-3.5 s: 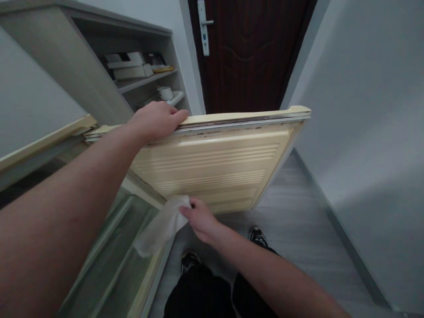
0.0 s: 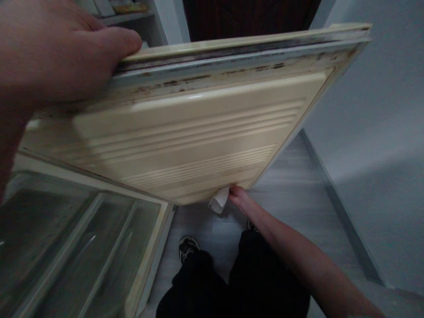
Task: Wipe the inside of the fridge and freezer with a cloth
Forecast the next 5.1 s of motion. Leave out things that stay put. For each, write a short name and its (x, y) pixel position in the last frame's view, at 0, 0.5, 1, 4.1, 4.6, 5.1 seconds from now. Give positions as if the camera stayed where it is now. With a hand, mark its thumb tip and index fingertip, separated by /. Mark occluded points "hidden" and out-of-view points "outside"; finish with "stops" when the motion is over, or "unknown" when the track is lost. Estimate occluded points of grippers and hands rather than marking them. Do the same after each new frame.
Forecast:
white cloth: (219, 200) (183, 211) (174, 228) hidden hidden hidden
right hand: (226, 187)/(222, 183) (190, 198)/(184, 192) (186, 223)/(175, 224) unknown

